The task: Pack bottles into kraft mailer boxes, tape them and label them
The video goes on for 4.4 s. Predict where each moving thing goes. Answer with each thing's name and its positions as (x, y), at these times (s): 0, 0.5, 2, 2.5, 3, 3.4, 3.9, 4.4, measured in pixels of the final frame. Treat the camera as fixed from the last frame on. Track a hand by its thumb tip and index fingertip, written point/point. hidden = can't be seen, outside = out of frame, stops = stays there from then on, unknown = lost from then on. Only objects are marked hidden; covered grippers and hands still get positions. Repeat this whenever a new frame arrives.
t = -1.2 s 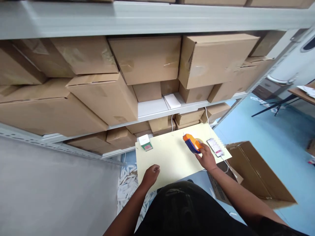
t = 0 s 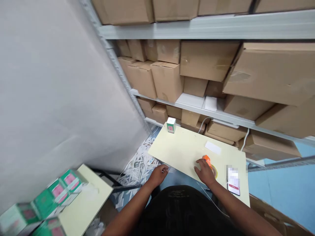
left hand: (167, 170)/(169, 170) (131, 213)/(134, 208) unknown
right hand: (196, 166)/(195, 163) (169, 183)/(169, 180) outside outside outside outside outside outside

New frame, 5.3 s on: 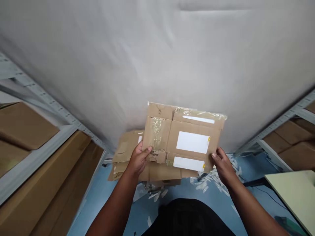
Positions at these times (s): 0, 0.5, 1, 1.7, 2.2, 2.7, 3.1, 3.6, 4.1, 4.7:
small kraft mailer box with white labels: (183, 139) (308, 174) outside outside outside outside outside outside outside outside
left hand: (152, 147)/(152, 139) (287, 164)/(277, 159) outside outside outside outside outside outside outside outside
right hand: (213, 152)/(209, 143) outside outside outside outside outside outside outside outside outside

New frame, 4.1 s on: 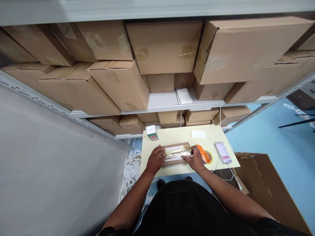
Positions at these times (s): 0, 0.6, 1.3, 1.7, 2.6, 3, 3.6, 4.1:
orange and blue tape dispenser: (204, 154) (202, 152) (178, 149) (176, 150) (178, 151) (177, 150) (177, 150) (204, 148)
small kraft mailer box with white labels: (176, 154) (175, 154) (174, 159) (171, 159) (171, 159) (173, 156) (175, 155) (177, 152)
left hand: (165, 154)/(166, 152) (164, 155)/(168, 152) (163, 155)/(167, 154) (163, 148)/(164, 150) (158, 153)/(159, 154) (160, 151)/(157, 149) (172, 160)/(168, 143) (172, 159)/(168, 144)
right hand: (183, 155)/(190, 150) (200, 157)/(202, 159) (178, 147)/(185, 151) (174, 148)/(183, 151) (174, 149)/(184, 152) (174, 147)/(183, 151) (173, 147)/(182, 150) (201, 143)/(212, 149)

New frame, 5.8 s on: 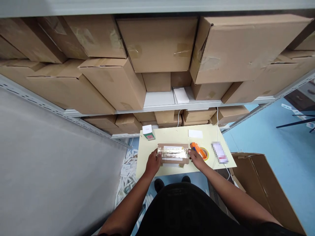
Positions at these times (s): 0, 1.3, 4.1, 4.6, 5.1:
small kraft mailer box with white labels: (173, 154) (173, 152) hidden hidden outside
left hand: (160, 153)/(161, 149) (162, 165)/(159, 154) outside outside unknown

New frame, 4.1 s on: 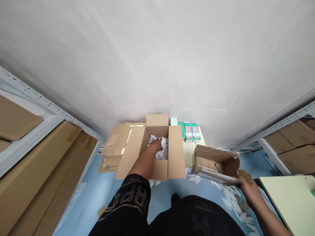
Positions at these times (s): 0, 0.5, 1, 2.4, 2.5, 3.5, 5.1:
small kraft mailer box with white labels: hidden hidden (213, 162) outside outside outside outside
wad of white paper filler: hidden hidden (178, 135) hidden hidden outside hidden
left hand: (161, 151)/(162, 139) (163, 144)/(161, 141) (177, 135)/(178, 135) outside outside unknown

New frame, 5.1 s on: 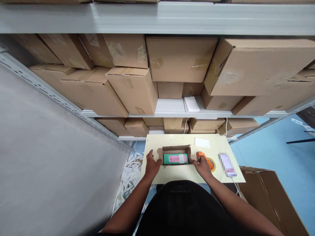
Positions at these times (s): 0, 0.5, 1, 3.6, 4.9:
green and pink bottle carton: (176, 159) (175, 159) (180, 166) hidden (183, 175)
small kraft mailer box with white labels: (176, 155) (176, 155) (180, 163) hidden (184, 172)
left hand: (160, 160)/(154, 150) (165, 163)/(165, 160) (172, 178)/(170, 176) unknown
right hand: (193, 160)/(197, 160) (187, 159)/(189, 159) (193, 158)/(194, 160) unknown

